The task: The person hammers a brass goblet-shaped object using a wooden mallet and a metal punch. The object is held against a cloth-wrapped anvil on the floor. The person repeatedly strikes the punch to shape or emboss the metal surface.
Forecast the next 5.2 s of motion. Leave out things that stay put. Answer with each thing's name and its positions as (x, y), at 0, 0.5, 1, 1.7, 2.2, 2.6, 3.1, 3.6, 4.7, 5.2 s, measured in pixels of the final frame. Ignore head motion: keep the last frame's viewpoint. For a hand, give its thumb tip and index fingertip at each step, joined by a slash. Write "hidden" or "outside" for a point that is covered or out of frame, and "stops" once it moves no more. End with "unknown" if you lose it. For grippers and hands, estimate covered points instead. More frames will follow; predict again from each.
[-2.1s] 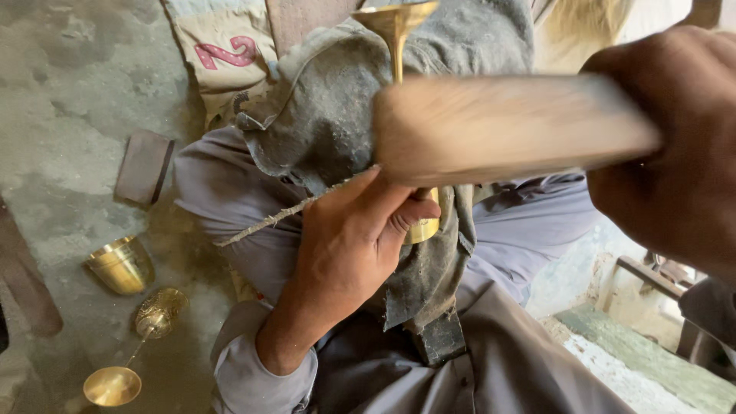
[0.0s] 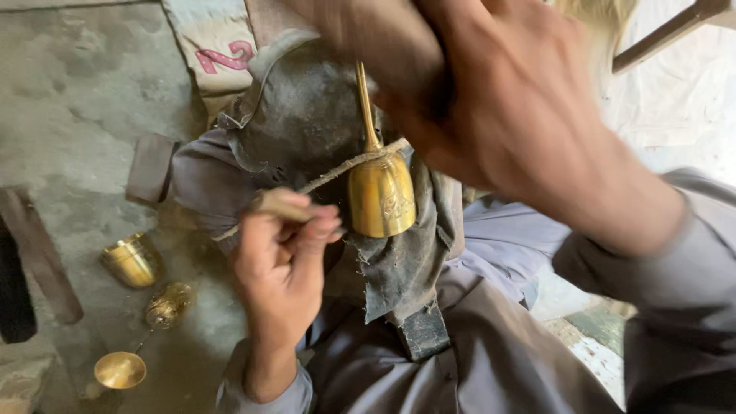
wooden mallet bar: (385, 40) (318, 44) outside outside outside outside (462, 25) (491, 11) outside outside
metal punch: (293, 212) (272, 250) (300, 146) (321, 118) (322, 137) (324, 143) (341, 154) (356, 143) (305, 215) (308, 166)
long-stemmed brass goblet: (377, 173) (380, 193) (387, 193) (387, 193) (387, 193) (387, 193) (387, 193) (387, 193) (385, 179) (365, 208)
left hand: (326, 220)/(310, 207) (296, 251)/(276, 239) (336, 154)/(299, 133) (359, 133)/(333, 118) (366, 146)/(335, 138) (369, 151)/(340, 151) (379, 156)/(349, 160) (396, 158)/(368, 160) (342, 213)/(317, 210) (342, 174)/(320, 151)
right hand: (425, 112)/(437, 44) (297, 0)/outside (438, 40)/outside outside outside outside outside outside (350, 5)/outside outside

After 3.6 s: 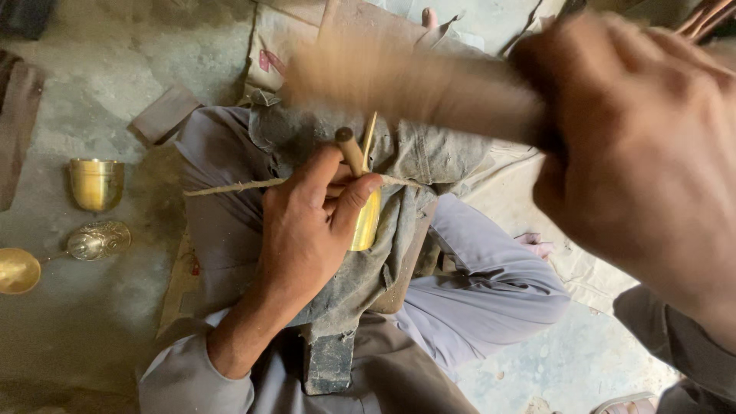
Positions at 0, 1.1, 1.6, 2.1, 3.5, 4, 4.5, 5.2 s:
wooden mallet bar: (483, 98) (437, 59) (468, 44) (505, 31) (520, 128) (609, 123) (493, 153) (491, 165)
metal punch: (353, 155) (283, 191) (307, 155) (318, 156) (362, 159) (371, 160) (356, 172) (363, 184)
long-stemmed brass goblet: (366, 207) (361, 186) (335, 194) stops
left hand: (378, 180)/(356, 175) (314, 205)/(295, 194) (330, 172)/(322, 150) (337, 173)/(331, 164) (374, 181)/(368, 150) (380, 186)/(372, 154) (373, 195)/(359, 174) (376, 205)/(360, 189)
right hand: (558, 107)/(540, 45) (395, 59)/(435, 12) (471, 89)/(491, 19) (483, 122)/outside (582, 174)/(588, 86) (583, 172)/(561, 119) (555, 171)/(525, 128) (555, 172)/(527, 139)

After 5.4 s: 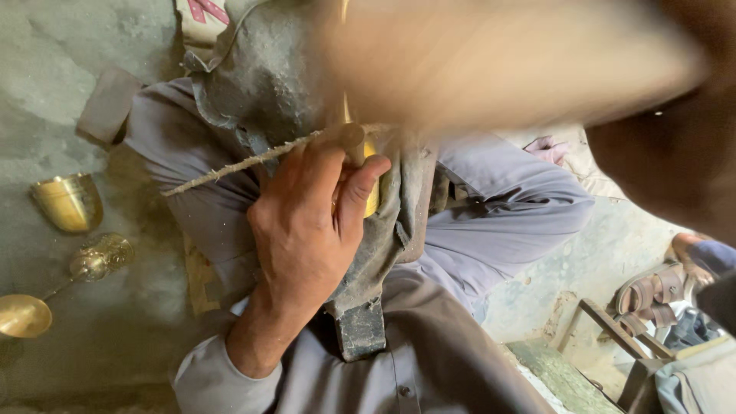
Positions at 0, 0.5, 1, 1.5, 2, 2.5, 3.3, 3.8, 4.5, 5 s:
wooden mallet bar: (541, 58) (510, 88) (632, 69) (631, 87) (611, 100) (535, 136) (564, 160) (565, 202) (606, 96) (506, 36)
metal punch: (354, 147) (384, 157) (409, 136) (418, 135) (427, 134) (431, 145) (438, 144) (264, 152) (390, 108) (374, 120)
left hand: (380, 165)/(353, 146) (400, 164)/(378, 135) (413, 168)/(403, 118) (415, 171)/(402, 131) (418, 171)/(412, 130) (419, 179)/(418, 139) (411, 180)/(415, 145) (322, 163)/(288, 137) (396, 147)/(377, 107) (387, 157)/(368, 129)
right hand: (590, 68)/(558, 32) (577, 77)/(555, 54) (579, 95)/(567, 72) (569, 113)/(563, 86) (561, 129)/(557, 109) (547, 131)/(547, 129) (534, 176)/(552, 155) (509, 225)/(530, 215) (507, 145)/(561, 101) (498, 115)/(544, 72)

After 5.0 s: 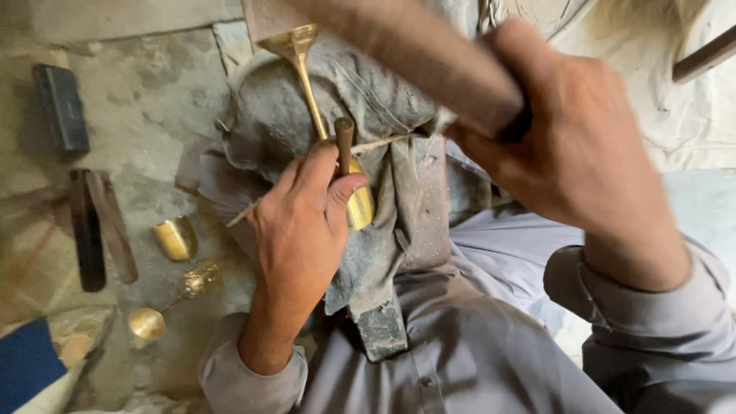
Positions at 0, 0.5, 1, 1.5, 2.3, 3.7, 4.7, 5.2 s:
wooden mallet bar: (431, 58) (368, 85) (318, 111) (291, 171) (585, 112) (575, 154) (494, 216) (461, 253)
metal punch: (344, 147) (330, 161) (327, 190) (333, 241) (330, 158) (384, 165) (265, 203) (264, 233)
left hand: (361, 175)/(339, 155) (356, 179)/(330, 163) (357, 197)/(330, 191) (349, 212)/(326, 205) (357, 178)/(332, 142) (380, 198)/(376, 153) (303, 211)/(279, 191) (303, 241)/(277, 224)
right hand: (446, 123)/(473, 79) (469, 120)/(481, 76) (458, 149)/(467, 89) (479, 161)/(460, 123) (519, 184)/(549, 167) (517, 208)/(538, 191) (491, 264)/(521, 218) (507, 271)/(546, 213)

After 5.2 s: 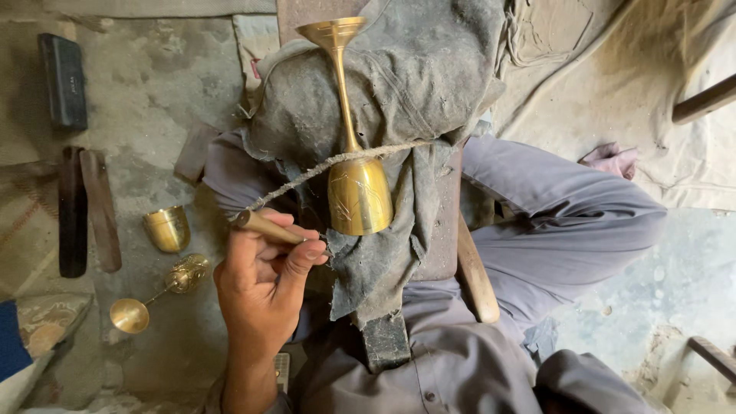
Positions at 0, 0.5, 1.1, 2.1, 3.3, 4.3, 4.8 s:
wooden mallet bar: (476, 270) (476, 270) (547, 247) (521, 192) (434, 155) (547, 141) (641, 92)
metal punch: (274, 230) (286, 237) (357, 184) (450, 185) hidden hidden (393, 180)
left hand: (315, 243)/(289, 221) (325, 248)/(301, 226) (385, 198)/(362, 169) (414, 188)/(432, 176) (368, 208)/(343, 204) (401, 202)/(396, 170) (401, 201)/(398, 167)
right hand: (529, 293)/(574, 236) (558, 287)/(613, 236) (520, 280)/(541, 219) (535, 220)/(551, 189) (517, 113)/(488, 76) (564, 155)/(574, 119) (559, 146)/(567, 119)

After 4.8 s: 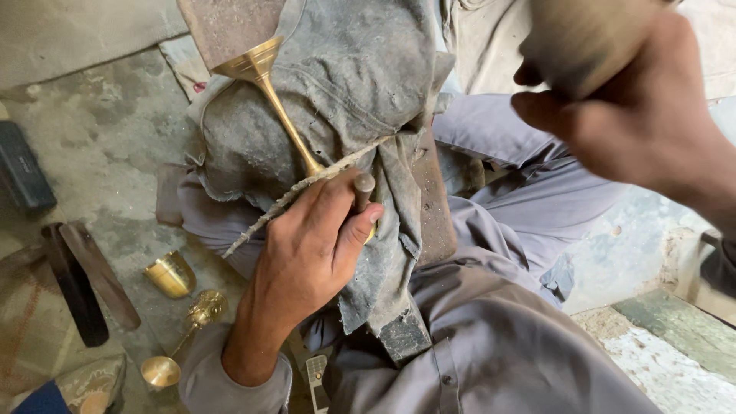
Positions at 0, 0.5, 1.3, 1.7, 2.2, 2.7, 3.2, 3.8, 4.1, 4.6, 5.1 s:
wooden mallet bar: (592, 40) (562, 69) (436, 107) (564, 30) (520, 17) (474, 145) (546, 84) (517, 81) (445, 148) (478, 129) (493, 57)
metal punch: (362, 192) (361, 191) (324, 219) (322, 217) (324, 217) (272, 214) (381, 181) (382, 182) (377, 194) (357, 189) (276, 193)
left hand: (376, 211)/(364, 177) (372, 210)/(358, 180) (351, 215)/(332, 207) (352, 215)/(330, 204) (352, 216)/(333, 205) (329, 214)/(308, 203) (392, 211)/(375, 165) (387, 215)/(367, 185) (388, 214)/(372, 180) (376, 219)/(354, 197) (331, 199)/(305, 186)
right hand: (522, 109)/(523, 81) (506, 96)/(502, 58) (481, 70)/(479, 33) (480, 89)/(472, 57) (484, 79)/(475, 56) (533, 117)/(527, 73) (502, 167)/(523, 147) (479, 160)/(493, 143) (481, 164)/(493, 151) (489, 173)/(512, 138) (495, 155)/(519, 104)

